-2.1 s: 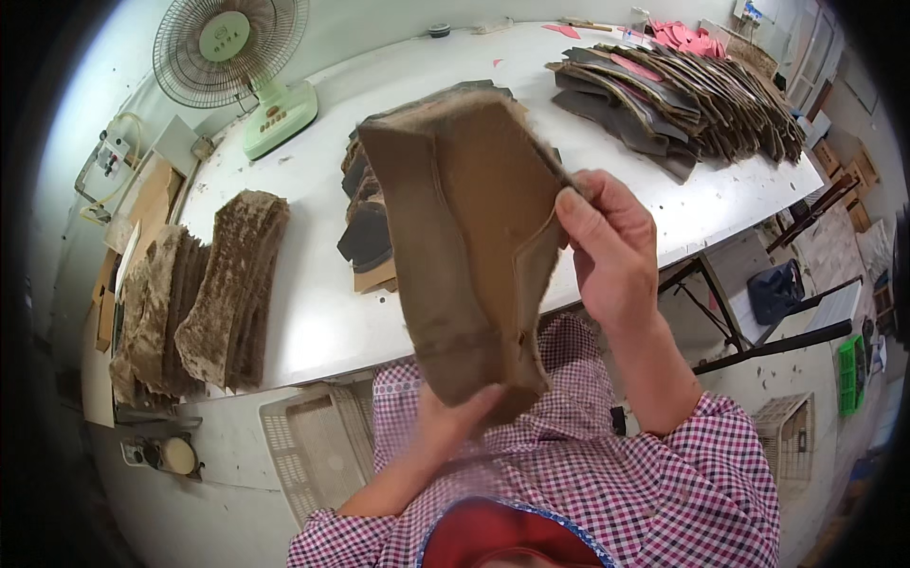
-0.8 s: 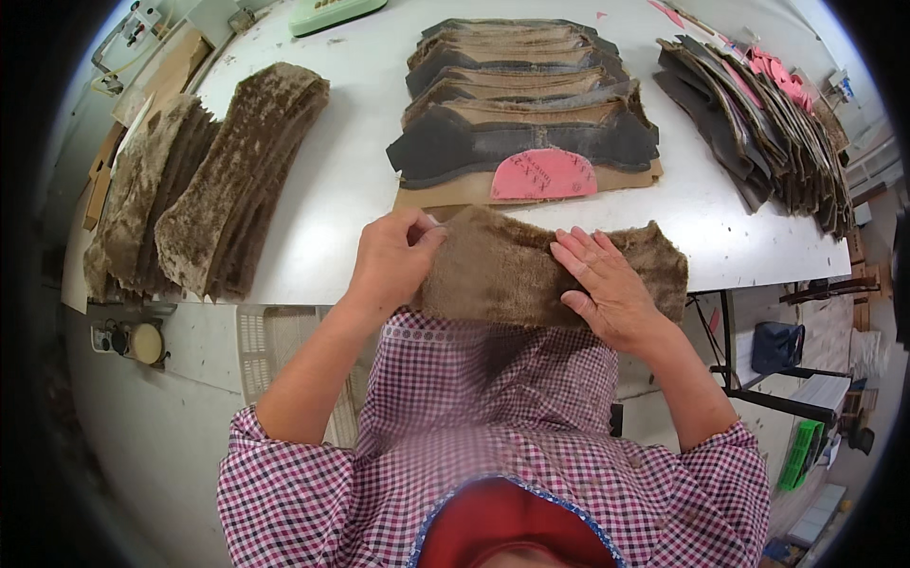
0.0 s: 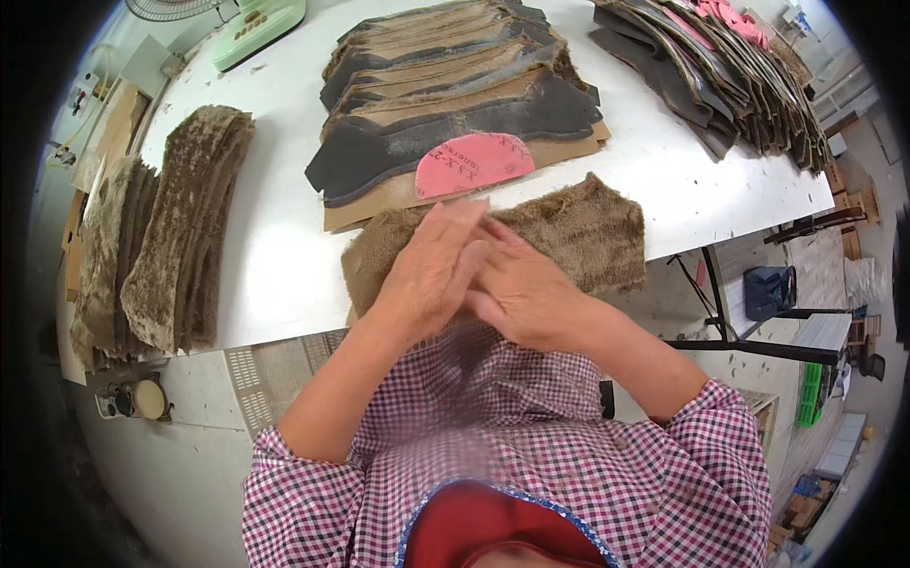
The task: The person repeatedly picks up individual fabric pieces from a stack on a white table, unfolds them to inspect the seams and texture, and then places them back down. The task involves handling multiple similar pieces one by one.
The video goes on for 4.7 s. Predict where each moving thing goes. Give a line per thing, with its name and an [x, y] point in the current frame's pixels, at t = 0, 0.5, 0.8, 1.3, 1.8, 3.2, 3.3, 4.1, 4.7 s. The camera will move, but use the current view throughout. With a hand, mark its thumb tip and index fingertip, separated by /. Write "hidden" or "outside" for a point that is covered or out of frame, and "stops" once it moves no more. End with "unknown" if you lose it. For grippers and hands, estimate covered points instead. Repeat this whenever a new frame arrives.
fur-lined brown boot upper: [495, 258] [480, 258] [208, 168] [178, 210] stops
fur-lined brown boot upper: [458, 152] [458, 152] [458, 152] [458, 152] [465, 147] [514, 169] [519, 176] [442, 270] [423, 263]
left hand: [470, 252]/[473, 206] [495, 228]/[471, 211] [165, 154]/[170, 177] [206, 150]/[197, 138] [420, 205]/[432, 195] [479, 249]/[468, 185] [476, 254]/[471, 192] [385, 318]/[429, 277] [393, 323]/[441, 271]
right hand: [468, 296]/[454, 242] [596, 219]/[606, 174] [654, 191]/[630, 173] [601, 185]/[585, 173] [482, 132]/[471, 153] [497, 288]/[511, 197] [502, 284]/[513, 201] [482, 259]/[471, 264] [535, 295]/[534, 279]

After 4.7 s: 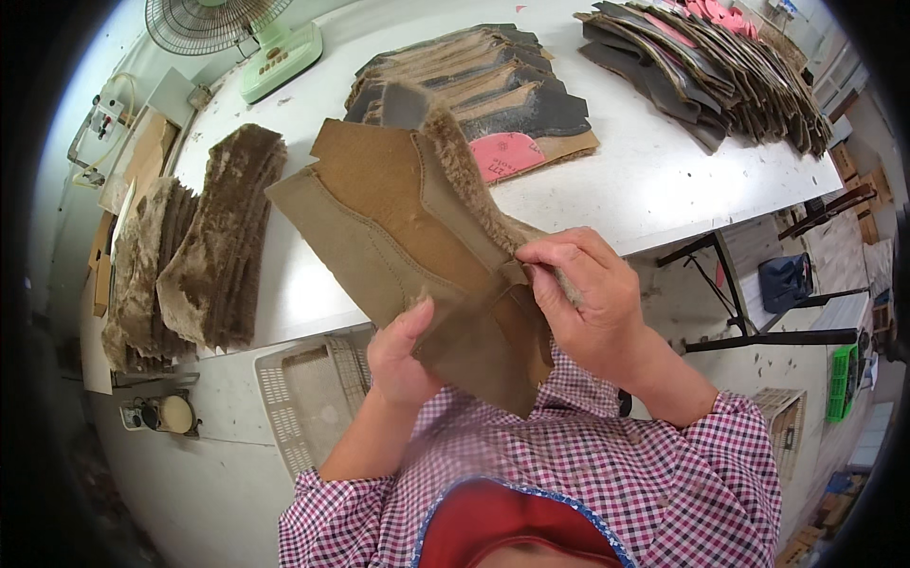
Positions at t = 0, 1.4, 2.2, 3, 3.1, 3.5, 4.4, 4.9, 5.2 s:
fur-lined brown boot upper: [441, 263] [475, 265] [482, 282] [448, 288] [453, 286] [461, 298] [422, 300] [424, 304] [433, 308]
left hand: [414, 305]/[456, 263] [478, 325]/[477, 291] [452, 329]/[458, 285] [359, 281]/[392, 238] [364, 286]/[400, 240] [369, 308]/[400, 259] [335, 311]/[373, 257] [373, 315]/[395, 262] [385, 318]/[412, 267]
right hand: [537, 275]/[533, 258] [544, 267]/[546, 265] [549, 276]/[547, 274] [537, 280]/[526, 245] [526, 223]/[500, 197] [493, 226]/[480, 223] [492, 327]/[502, 304] [495, 318]/[509, 297] [496, 327]/[511, 312]

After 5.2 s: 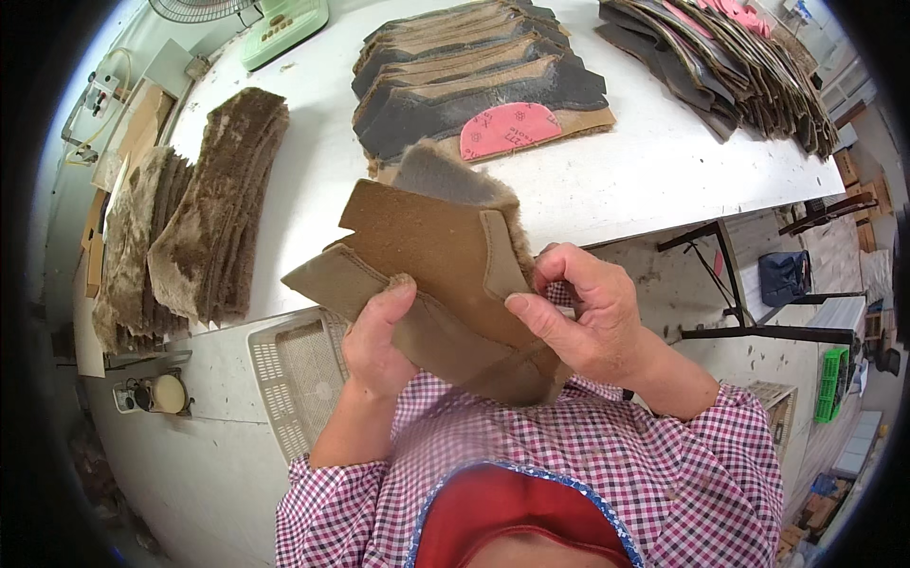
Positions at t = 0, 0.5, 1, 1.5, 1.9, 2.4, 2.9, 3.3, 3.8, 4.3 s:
fur-lined brown boot upper: [441, 284] [459, 295] [476, 302] [501, 202] [491, 240] [437, 235] [427, 233] [416, 229] [414, 215] [404, 209]
left hand: [396, 292]/[426, 237] [419, 300]/[453, 249] [442, 301]/[472, 257] [425, 304]/[467, 230] [513, 358]/[524, 291] [442, 347]/[451, 268] [452, 321]/[457, 249] [448, 315]/[451, 248] [458, 322]/[458, 257] [482, 297]/[458, 253]
right hand: [516, 304]/[532, 288] [518, 298]/[531, 284] [534, 295]/[547, 281] [592, 130]/[585, 145] [568, 109]/[534, 118] [577, 176]/[552, 180] [549, 176]/[545, 169] [543, 283]/[558, 251] [548, 316]/[558, 295] [542, 291]/[555, 276]

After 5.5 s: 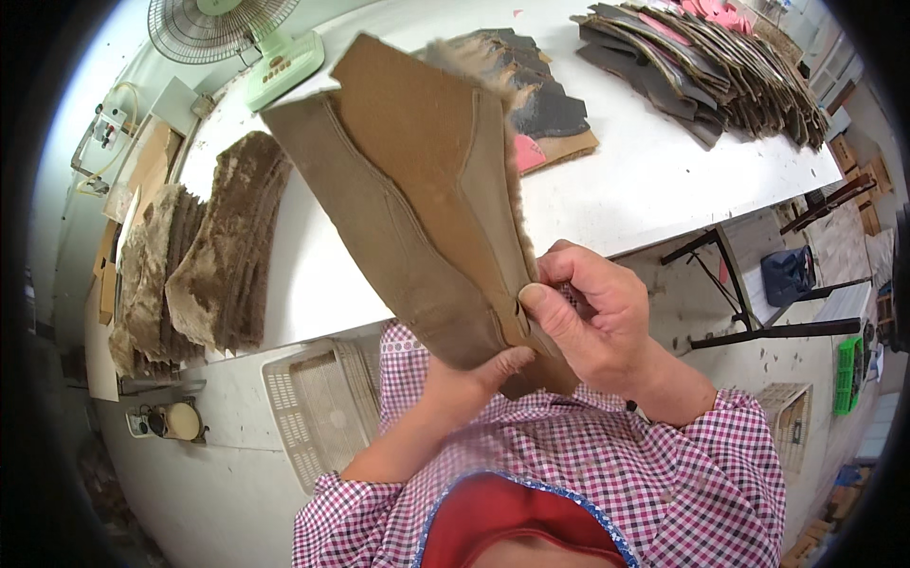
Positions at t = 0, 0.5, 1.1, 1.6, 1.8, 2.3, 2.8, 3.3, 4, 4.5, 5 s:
fur-lined brown boot upper: [434, 227] [469, 245] [366, 257] [373, 228] [436, 134] [500, 245] [509, 248] [496, 248] [502, 242] [513, 240] [515, 254]
left hand: [525, 350]/[508, 312] [542, 372]/[531, 338] [440, 323]/[418, 275] [435, 298]/[414, 256] [419, 260]/[419, 232] [481, 290]/[476, 259] [442, 315]/[445, 297] [439, 319]/[437, 308] [441, 236]/[458, 227] [482, 281]/[478, 228] unknown
right hand: [527, 304]/[531, 295] [553, 219]/[552, 216] [549, 280]/[545, 262] [516, 321]/[539, 336] [511, 316]/[530, 341] [487, 269]/[468, 226] [471, 279]/[439, 239] [477, 290]/[438, 255] [480, 313]/[461, 272] [589, 186]/[594, 168] [605, 220]/[609, 204]

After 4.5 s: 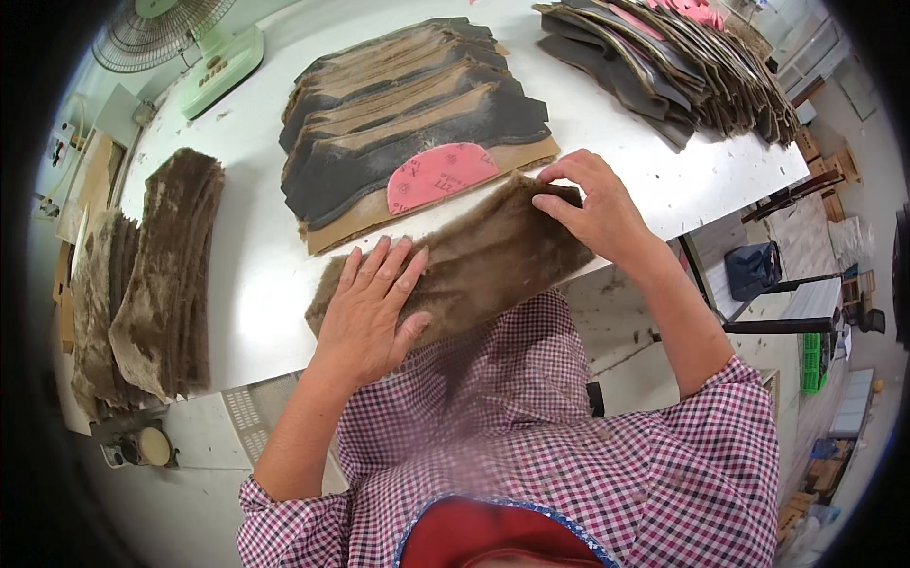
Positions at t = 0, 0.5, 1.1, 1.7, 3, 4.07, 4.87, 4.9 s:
fur-lined brown boot upper: [458, 267] [466, 280] [468, 278] [456, 274] [139, 252] [122, 294] stops
fur-lined brown boot upper: [421, 166] [421, 166] [421, 166] [421, 166] [421, 166] [421, 166] [433, 237] [434, 237]
fanned stack of grey and tan boot uppers: [401, 94] [401, 94] [401, 94] [401, 94] [401, 94] [401, 94] [407, 137] [408, 137]
stack of brown furry pieces: [172, 275] [172, 275] [172, 275] [172, 275] [172, 275] [145, 299] stops
right hand: [545, 202]/[550, 180] [562, 240]/[567, 221] [558, 208]/[565, 206] [561, 202]/[560, 192] [569, 204]/[564, 181] [571, 222]/[567, 197] [547, 159]/[559, 146] [549, 160]/[569, 142]

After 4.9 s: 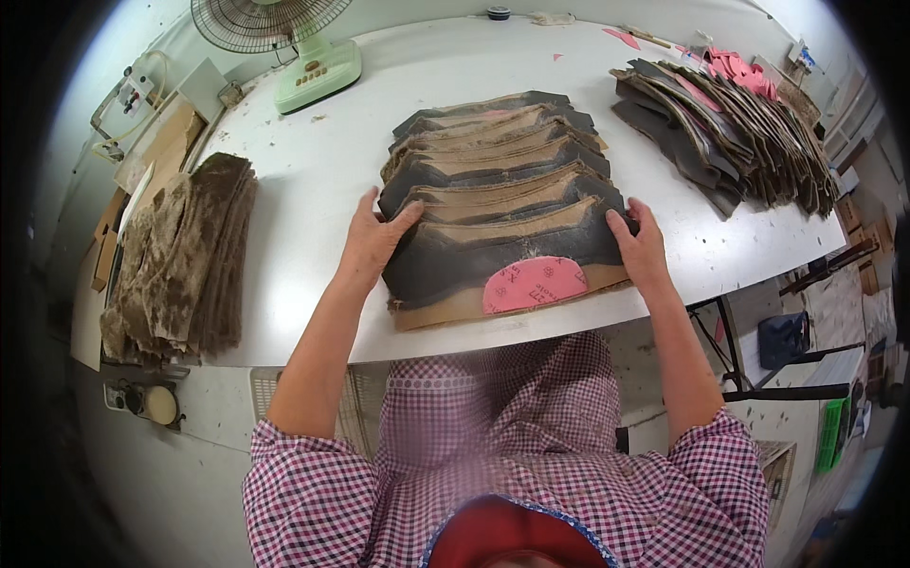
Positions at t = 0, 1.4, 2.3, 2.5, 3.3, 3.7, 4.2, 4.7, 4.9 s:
fur-lined brown boot upper: [509, 267] [521, 292] [497, 323] [498, 327] [484, 311] [494, 320] [490, 336] [493, 345] [488, 345]
fanned stack of grey and tan boot uppers: [498, 175] [525, 184] stops
left hand: [414, 206]/[383, 195] [468, 253]/[524, 238] [456, 350]/[494, 318] [469, 354]/[504, 321] [477, 384]/[509, 338] [494, 384]/[523, 343] [419, 277]/[456, 254] [415, 314]/[466, 286] [402, 325]/[446, 293]
right hand: [616, 213]/[632, 200] [598, 328]/[569, 315] [554, 301]/[541, 297] [535, 306]/[523, 301] [572, 357]/[574, 341] [580, 352]/[584, 348] [564, 352]/[565, 348] [563, 262]/[514, 252] [578, 262]/[554, 251]

